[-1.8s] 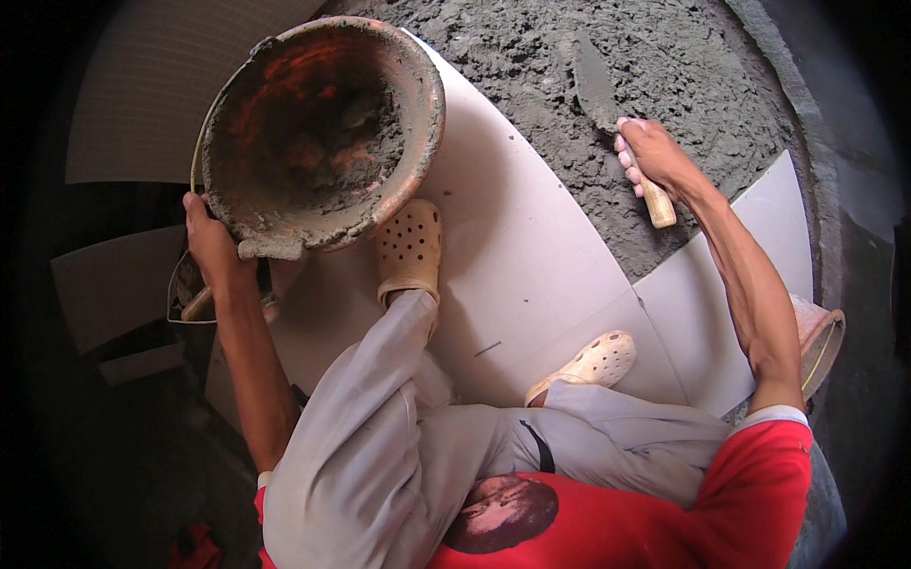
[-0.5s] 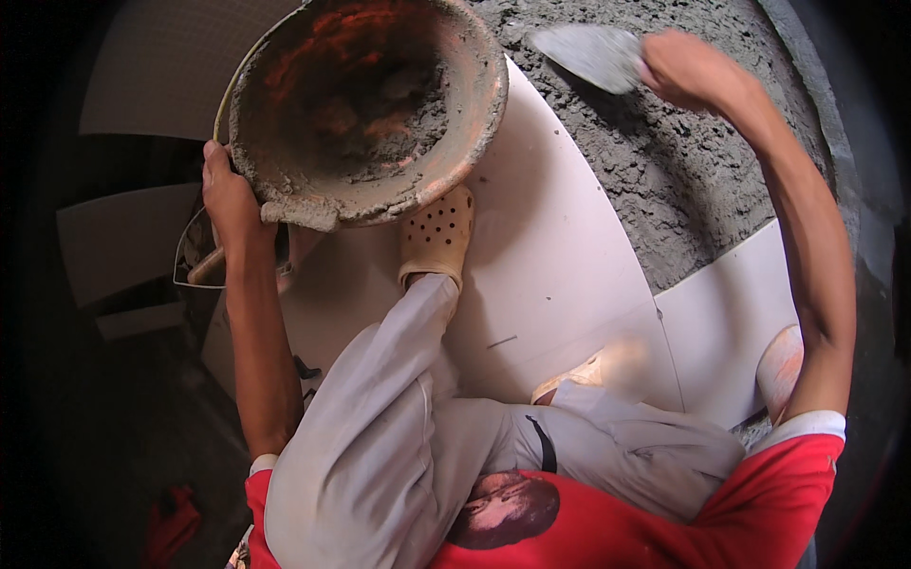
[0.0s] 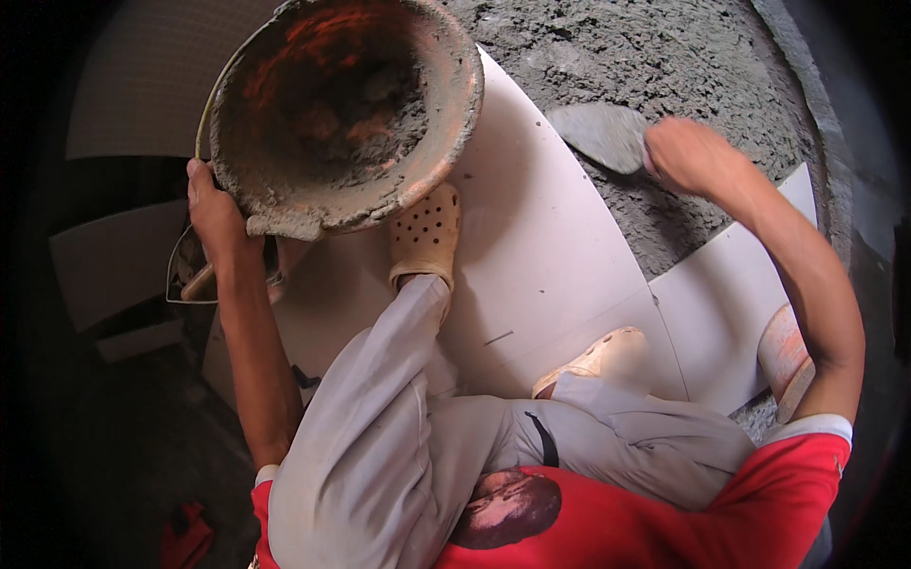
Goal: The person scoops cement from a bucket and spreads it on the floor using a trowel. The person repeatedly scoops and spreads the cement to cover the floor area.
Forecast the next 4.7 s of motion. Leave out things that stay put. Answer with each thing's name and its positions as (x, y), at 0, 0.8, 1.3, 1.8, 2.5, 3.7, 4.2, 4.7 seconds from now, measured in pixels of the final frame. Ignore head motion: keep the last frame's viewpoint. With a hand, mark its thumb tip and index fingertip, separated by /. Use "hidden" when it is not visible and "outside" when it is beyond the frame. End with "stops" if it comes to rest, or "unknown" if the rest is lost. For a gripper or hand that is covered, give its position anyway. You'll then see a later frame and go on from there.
pointed trowel with light wooden handle: (615, 139) (671, 89) (609, 10) (714, 124) (703, 178) (638, 182) (684, 278) (694, 233)
left hand: (195, 164)/(224, 148) (195, 167)/(224, 152) (193, 161)/(223, 147) (193, 157)/(221, 145) (189, 149)/(218, 134) (195, 146)/(219, 130) (192, 141)/(216, 122) (187, 131)/(213, 115)
right hand: (655, 152)/(670, 157) (719, 137)/(712, 108) (655, 54)/(653, 31) (742, 170)/(743, 142) (722, 226)/(727, 234) (672, 215)/(688, 221) (712, 314)/(723, 318) (729, 269)/(737, 285)

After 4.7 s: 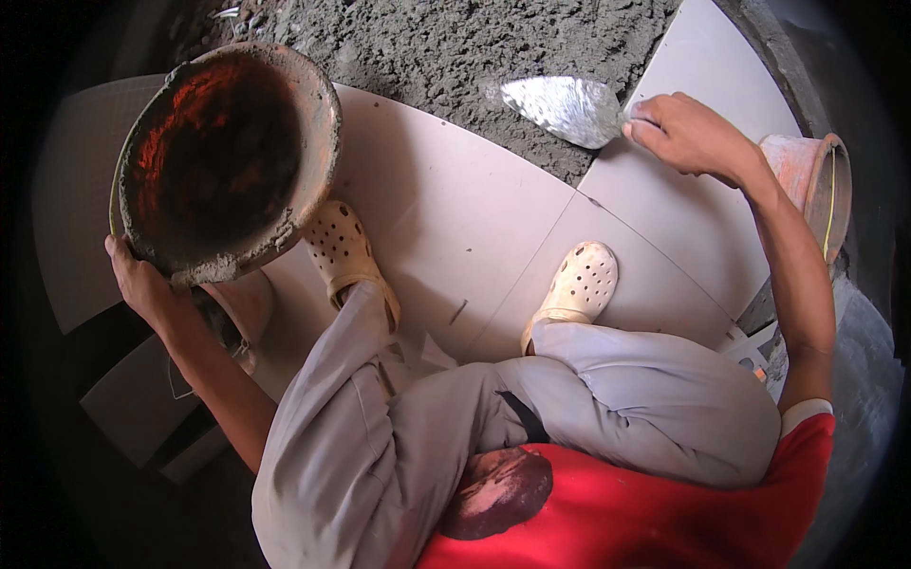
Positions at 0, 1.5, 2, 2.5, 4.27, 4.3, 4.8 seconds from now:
cement-coated orange bucket: (229, 162) (233, 166) (228, 163) (227, 162) (254, 140) (254, 141) (258, 135)
pointed trowel with light wooden handle: (584, 114) hidden outside (240, 175) (333, 125) (328, 112) (330, 122)
left hand: (118, 240)/(134, 222) (129, 247)/(142, 229) (123, 221)/(132, 203) (126, 168)/(151, 175) (150, 119)/(170, 148) (149, 119)/(171, 146) (159, 121)/(179, 145)

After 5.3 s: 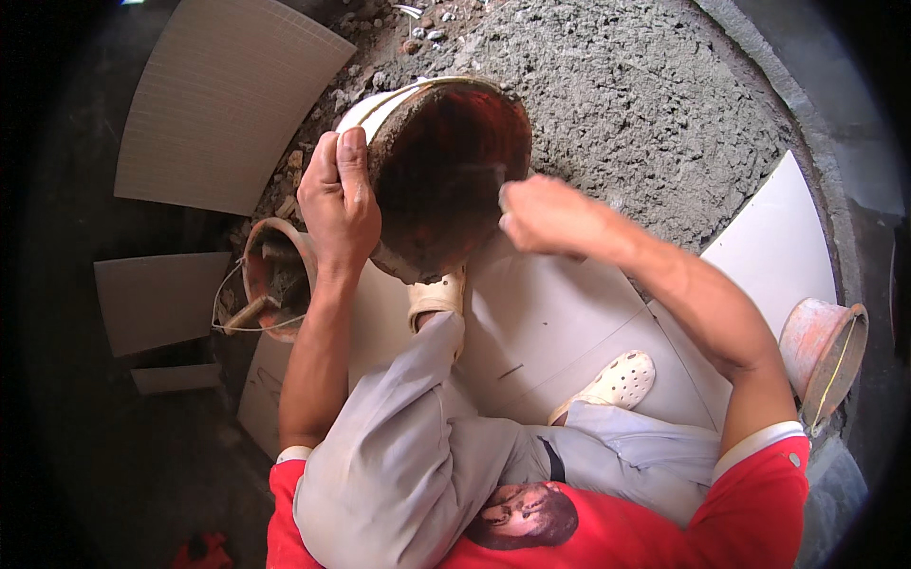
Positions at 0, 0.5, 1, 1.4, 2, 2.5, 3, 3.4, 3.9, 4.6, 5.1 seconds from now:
cement-coated orange bucket: (441, 176) (418, 181) (387, 158) (381, 159) (382, 157) (380, 159) (380, 161) (379, 163) (396, 161) (378, 163) (384, 160)
pointed trowel with light wooden handle: (487, 176) (477, 194) (394, 207) (478, 175) (756, 119) (664, 44) (657, 64) (620, 62) (567, 69) (675, 47) (678, 64)
left hand: (353, 129)/(364, 148) (318, 156)/(342, 165) (257, 160)/(283, 158) (251, 153)/(278, 154) (252, 158)/(277, 164) (251, 159)/(274, 166) (255, 169)/(281, 179) (255, 172)/(279, 182) (271, 148)/(295, 161) (250, 167)/(275, 178) (265, 157)/(282, 153)
right hand: (515, 225)/(528, 220) (485, 211)/(507, 205) (436, 224)/(454, 231) (538, 211)/(554, 241) (793, 162)/(777, 164) (678, 71)/(684, 64) (680, 78)/(674, 93) (634, 72)/(634, 91) (584, 85)/(582, 100) (691, 59)/(702, 69) (706, 114)/(711, 118)

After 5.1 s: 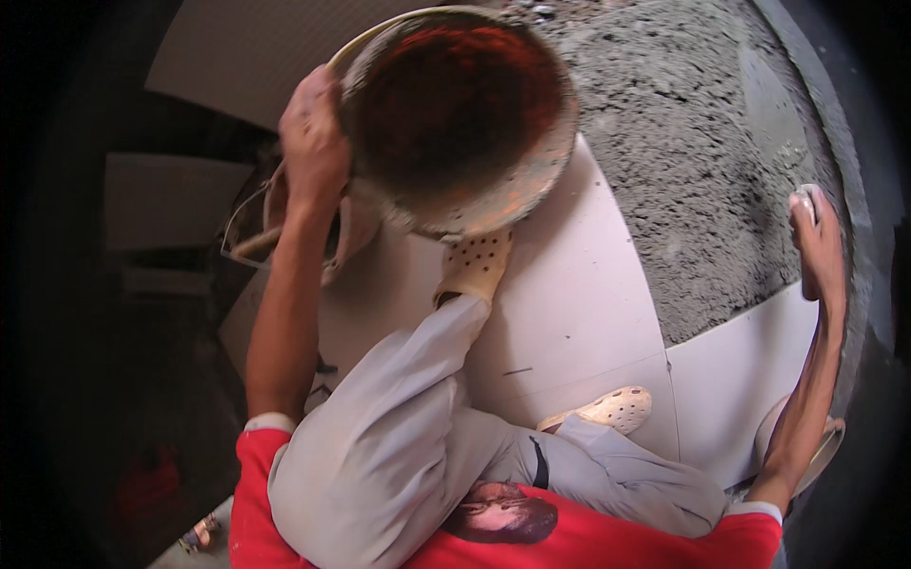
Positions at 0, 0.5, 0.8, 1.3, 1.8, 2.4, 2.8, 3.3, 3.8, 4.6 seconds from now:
cement-coated orange bucket: (460, 121) (482, 135) (489, 138) (493, 129) (759, 26) hidden (803, 45) outside (128, 287) hidden
pointed trowel with light wooden handle: (780, 139) (510, 149) (507, 128) (525, 152) (753, 77) (854, 116) (794, 98) (757, 199) (768, 178) (764, 143)
left hand: (320, 79)/(340, 79) (409, 39)/(416, 63) (417, 38)/(420, 65) (430, 34)/(406, 73) unknown
right hand: (788, 199)/(788, 202) (550, 192)/(543, 173) (558, 183)/(534, 139) (581, 214)/(576, 184) (756, 62)/(744, 82) (835, 145)/(842, 121) (778, 180)/(786, 147) (748, 249)/(759, 233) (765, 237)/(769, 225) (748, 221)/(753, 196)

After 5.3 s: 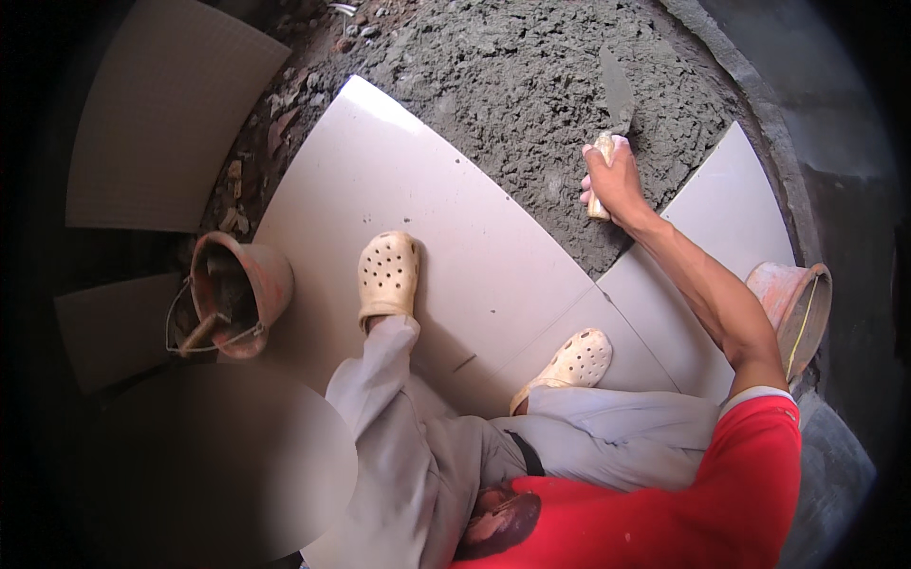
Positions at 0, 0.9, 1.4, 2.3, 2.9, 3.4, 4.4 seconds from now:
pointed trowel with light wooden handle: (618, 108) (635, 115) (554, 96) (476, 43) (437, 76) (450, 94) (397, 15)
left hand: (253, 438)/(245, 444) (361, 169)/(360, 160) (382, 169)/(366, 156) (390, 171)/(373, 156) stops
right hand: (587, 147)/(597, 147) (602, 149)/(606, 157) (504, 112)/(519, 127) (451, 89)/(463, 98) (408, 128)/(437, 125) (473, 97)/(464, 121) (445, 12)/(439, 7)

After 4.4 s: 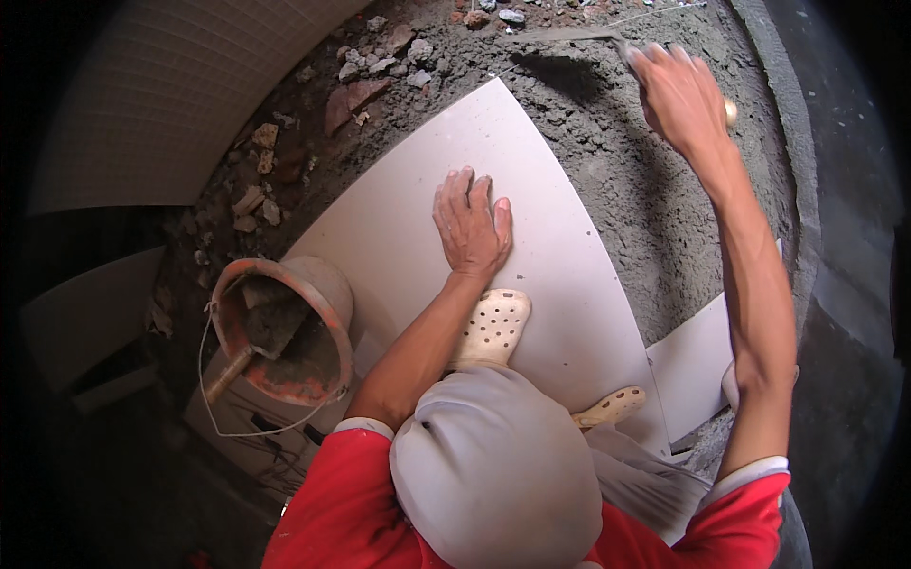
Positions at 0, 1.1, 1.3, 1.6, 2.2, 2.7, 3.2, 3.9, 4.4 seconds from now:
pointed trowel with light wooden handle: (587, 36) (601, 130) (590, 144) (621, 211) (618, 116) (694, 128) (636, 75) (720, 58) (736, 79)
right hand: (651, 77)/(640, 60) (632, 164)/(651, 180) (619, 175)/(639, 187) (650, 243)/(665, 252) (634, 158)/(642, 177) (700, 156)/(705, 182) (631, 90)/(609, 96) (736, 90)/(733, 91) (748, 103)/(752, 115)

